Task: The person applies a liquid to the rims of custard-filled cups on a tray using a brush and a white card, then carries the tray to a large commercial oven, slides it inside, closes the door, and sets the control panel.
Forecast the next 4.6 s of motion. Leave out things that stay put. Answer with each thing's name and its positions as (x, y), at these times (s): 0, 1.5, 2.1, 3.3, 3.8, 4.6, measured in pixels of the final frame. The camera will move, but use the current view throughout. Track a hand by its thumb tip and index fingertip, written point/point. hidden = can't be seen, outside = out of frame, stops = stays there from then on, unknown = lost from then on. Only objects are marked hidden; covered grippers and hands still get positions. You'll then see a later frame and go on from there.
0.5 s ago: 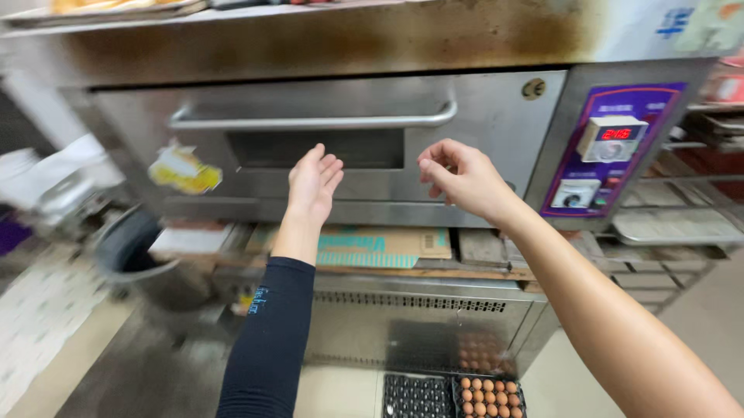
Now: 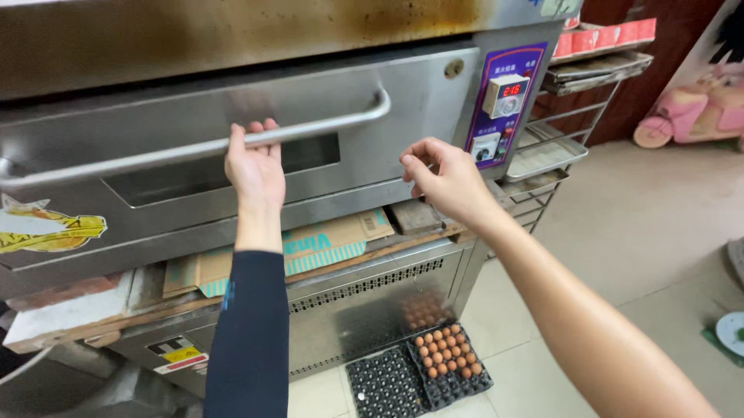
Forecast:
stainless steel oven door with bar handle: (232, 166) (439, 237) hidden hidden hidden hidden
left hand: (231, 127)/(246, 128) (612, 327)/(610, 315) outside unknown
right hand: (404, 158)/(403, 160) outside unknown

